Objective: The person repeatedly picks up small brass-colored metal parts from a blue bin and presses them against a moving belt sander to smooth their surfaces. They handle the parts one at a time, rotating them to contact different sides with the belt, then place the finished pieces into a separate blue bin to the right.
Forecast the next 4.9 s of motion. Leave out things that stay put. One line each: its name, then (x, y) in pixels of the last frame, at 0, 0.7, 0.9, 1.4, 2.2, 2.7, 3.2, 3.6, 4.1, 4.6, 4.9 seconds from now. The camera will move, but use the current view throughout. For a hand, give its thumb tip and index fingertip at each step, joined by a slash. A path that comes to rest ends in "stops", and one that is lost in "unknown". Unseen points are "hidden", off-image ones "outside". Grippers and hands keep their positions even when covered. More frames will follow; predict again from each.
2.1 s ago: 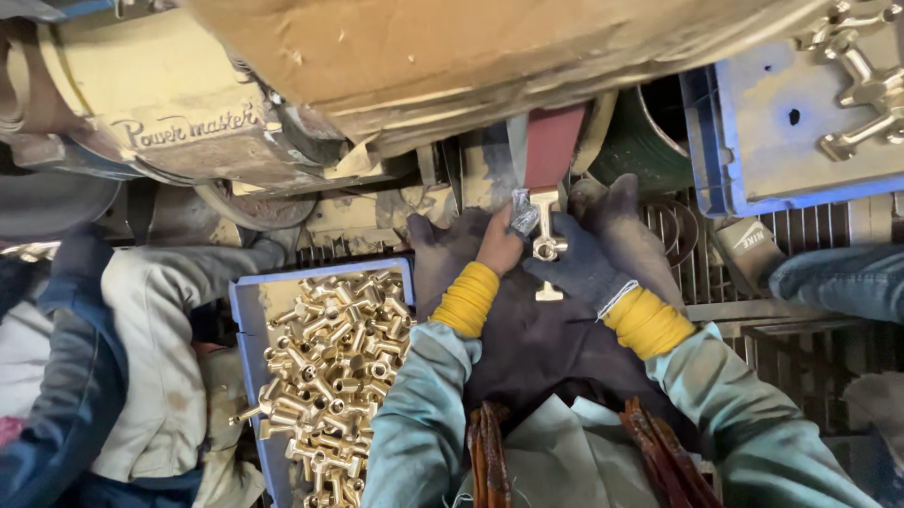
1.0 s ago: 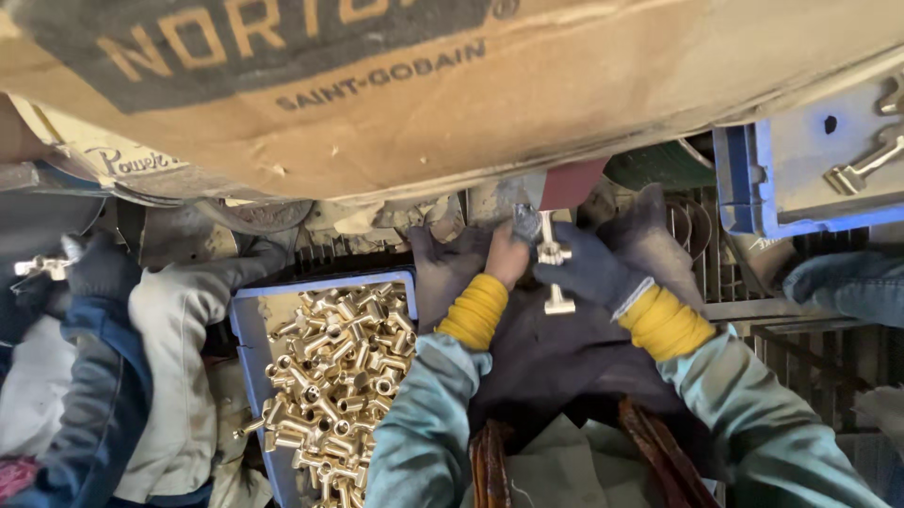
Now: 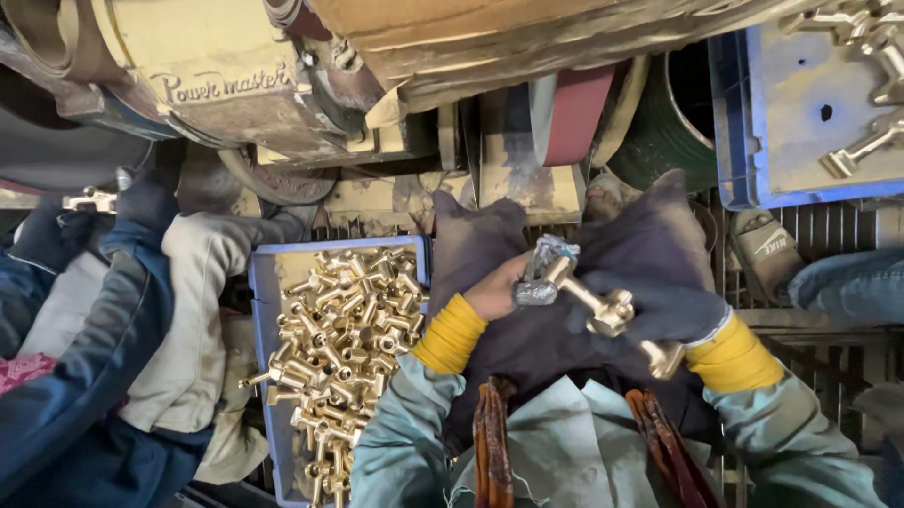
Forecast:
brass faucet body with T-shaped ends: (610, 312) (616, 148) (613, 142) (610, 165) (635, 255) (639, 250) (619, 149) (613, 140) (610, 169) (611, 205) (605, 292)
crumpled grey protective pad: (542, 271) (560, 199) (563, 202) (555, 198) (548, 252) (563, 258) (565, 201) (565, 198) (552, 196) (560, 237) (547, 251)
left hand: (553, 295)/(569, 253) (568, 207)/(568, 189) (568, 200)/(573, 191) (564, 195)/(567, 194) (563, 262)/(558, 218) (572, 278)/(554, 228) (570, 207)/(565, 193) (569, 199)/(575, 201) (560, 195)/(557, 200) (560, 248)/(549, 211) (560, 275)/(558, 227)
right hand: (604, 290)/(608, 252) (594, 164)/(606, 151) (602, 144)/(596, 139) (582, 189)/(599, 163) (616, 258)/(623, 233) (668, 216)/(647, 213) (620, 155)/(613, 137) (605, 134)/(596, 128) (583, 183)/(594, 161) (638, 187)/(605, 178) (607, 289)/(602, 233)

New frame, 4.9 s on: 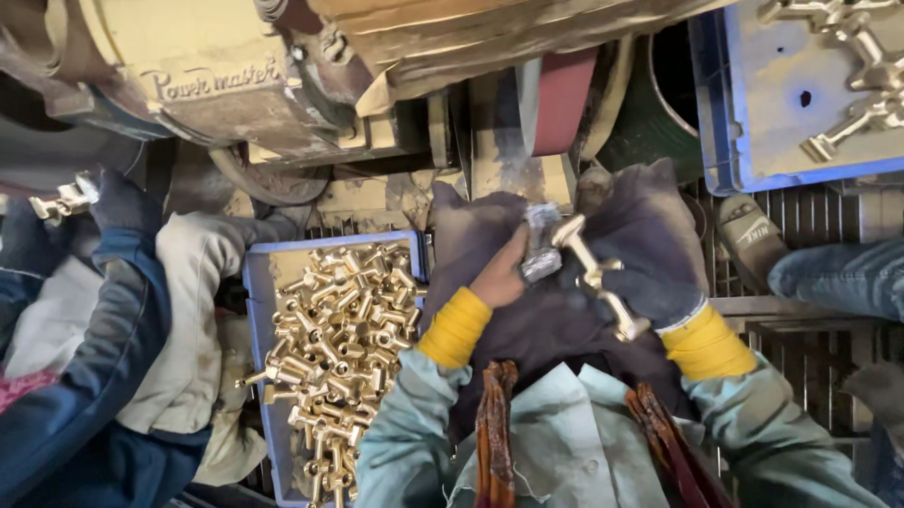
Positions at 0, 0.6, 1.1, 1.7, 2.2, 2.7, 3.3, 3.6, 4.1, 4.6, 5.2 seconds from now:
brass faucet body with T-shaped ends: (596, 277) (628, 245) (604, 136) (602, 155) (596, 168) (628, 241) (622, 226) (607, 149) (603, 141) (599, 170) (605, 250)
crumpled grey protective pad: (540, 241) (545, 245) (554, 190) (548, 190) (542, 182) (543, 246) (551, 239) (549, 191) (552, 191) (543, 190) (527, 245)
left hand: (554, 265)/(550, 217) (560, 260)/(559, 222) (559, 195)/(555, 179) (555, 188)/(559, 183) (549, 185)/(550, 182) (538, 263)/(546, 213) (563, 253)/(550, 206) (555, 202)/(558, 187) (556, 193)/(565, 189) (551, 183)/(553, 188) (539, 248)/(547, 221)
right hand: (598, 274)/(593, 219) (616, 249)/(625, 204) (599, 134)/(590, 120) (572, 175)/(593, 146) (562, 178)/(577, 158) (600, 227)/(603, 198) (638, 208)/(620, 191) (595, 170)/(590, 151) (602, 132)/(588, 138) (564, 184)/(582, 156) (602, 216)/(595, 205)

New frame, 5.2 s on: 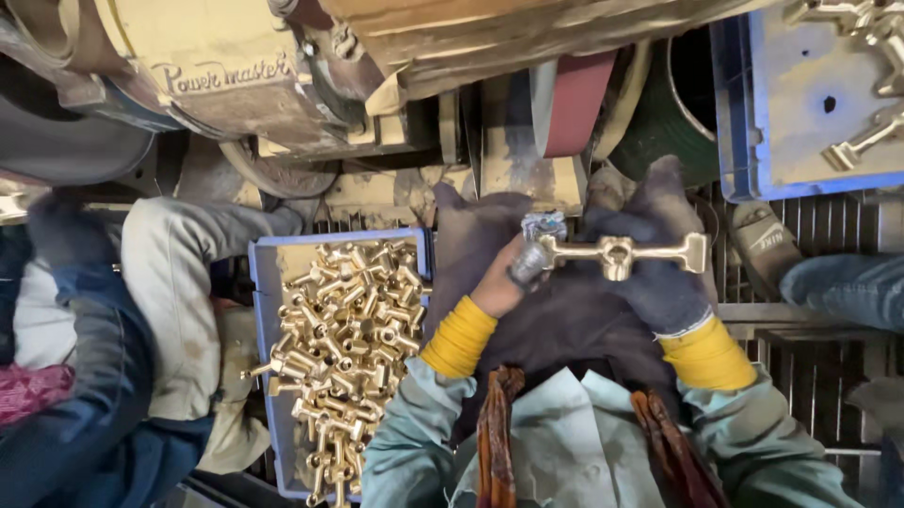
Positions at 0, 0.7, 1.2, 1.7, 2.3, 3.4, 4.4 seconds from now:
brass faucet body with T-shaped ends: (616, 255) (585, 181) (592, 174) (594, 176) (593, 177) (592, 181) (545, 279)
crumpled grey protective pad: (535, 247) (520, 178) (532, 173) (534, 173) (532, 176) (531, 179) (488, 280)
left hand: (548, 250)/(557, 223) (526, 188)/(521, 169) (531, 183)/(523, 161) (533, 179)/(534, 168) (529, 184)/(527, 157) (530, 188)/(532, 166) (498, 291)/(497, 266)
right hand: (615, 221)/(607, 210) (626, 183)/(632, 161) (625, 173)/(623, 158) (627, 155)/(618, 171) (634, 159)/(628, 150) (633, 154)/(622, 163) (596, 268)/(599, 251)

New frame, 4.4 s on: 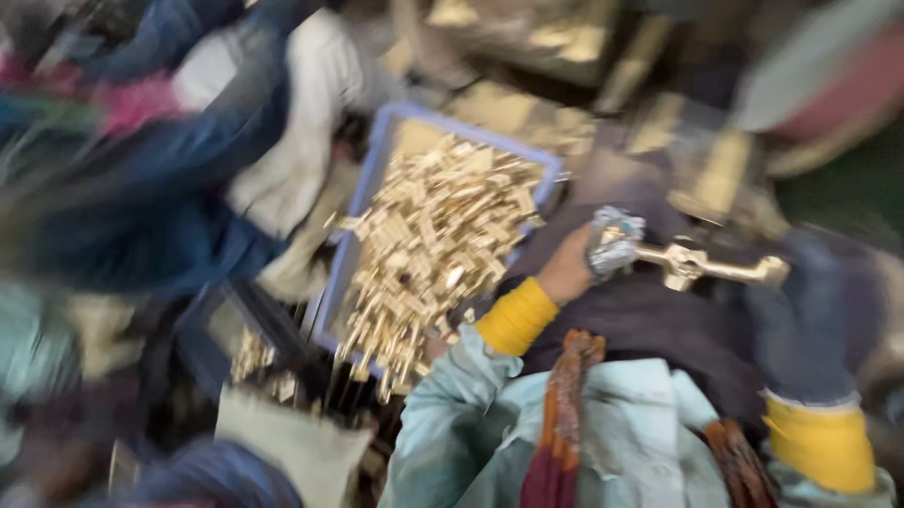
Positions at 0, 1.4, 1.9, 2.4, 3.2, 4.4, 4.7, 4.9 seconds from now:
brass faucet body with T-shaped ends: outside outside outside outside (687, 324) (736, 206) (737, 201) (744, 176)
crumpled grey protective pad: (613, 240) hidden hidden hidden (665, 233) (717, 171) (712, 171) (705, 157)
left hand: (620, 255)/(629, 230) (390, 294)/(395, 296) unknown
right hand: (760, 274)/(778, 258) outside outside outside (748, 297)/(723, 275) (704, 210)/(733, 168) (713, 205)/(723, 167) (728, 174)/(715, 174)

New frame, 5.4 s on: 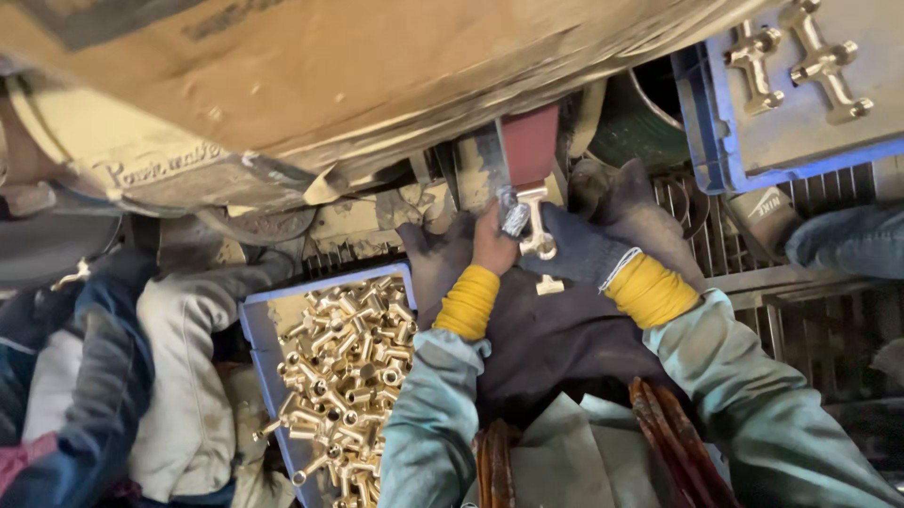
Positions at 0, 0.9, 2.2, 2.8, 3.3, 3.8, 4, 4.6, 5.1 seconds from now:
brass faucet body with T-shaped ends: (540, 243) (539, 244) (536, 203) (541, 245) (536, 227) (611, 263) (578, 272) (547, 242) (537, 203)
crumpled grey protective pad: (511, 213) (500, 209) (508, 186) (518, 216) (514, 198) (546, 280) (531, 285) (524, 206) (509, 188)
left hand: (519, 209)/(517, 192) (517, 221)/(516, 208) (519, 205)/(525, 194) (524, 209)/(524, 196) (520, 200)/(524, 190) (545, 279)/(525, 237) (541, 295)/(517, 265) (534, 220)/(528, 192) (520, 201)/(529, 192)
right hand: (524, 261)/(526, 221) (525, 271)/(528, 214) (524, 211)/(520, 199) (530, 265)/(530, 219) (528, 242)/(525, 213) (580, 269)/(607, 221) (579, 306)/(584, 266) (529, 260)/(532, 212) (521, 210)/(515, 205)

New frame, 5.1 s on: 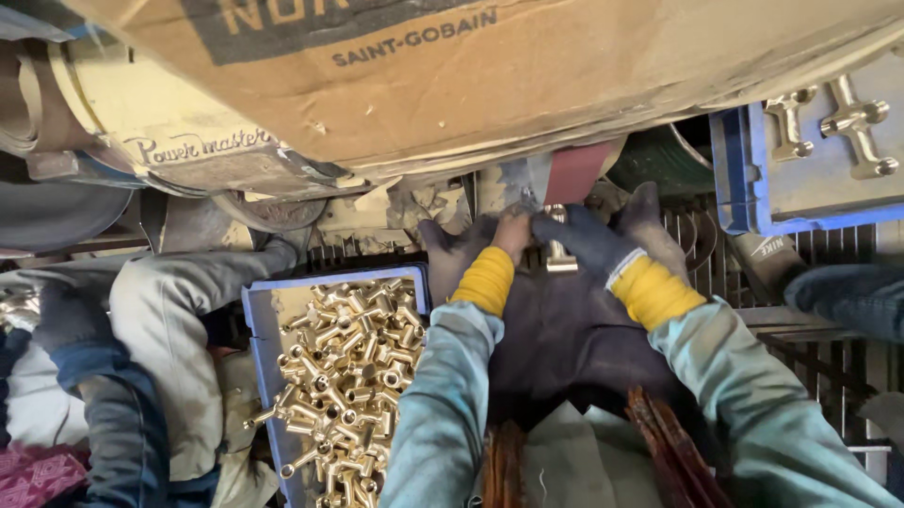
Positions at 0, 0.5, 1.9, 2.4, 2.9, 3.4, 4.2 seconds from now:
brass faucet body with T-shaped ends: (557, 222) (561, 261) (578, 289) (561, 248) (560, 258) (552, 228) (614, 344)
crumpled grey protective pad: (525, 202) (535, 230) (553, 249) (537, 216) (535, 226) (523, 203) (547, 290)
left hand: (535, 217)/(545, 208) (544, 222)/(539, 203) (560, 263)/(556, 233) (536, 221)/(540, 200) (539, 221)/(540, 204) (526, 220)/(532, 208) (558, 308)/(569, 269)
right hand: (539, 227)/(533, 221) (543, 277)/(551, 238) (561, 319)/(566, 270) (544, 264)/(546, 232) (544, 275)/(550, 233) (538, 237)/(534, 215) (624, 342)/(610, 288)

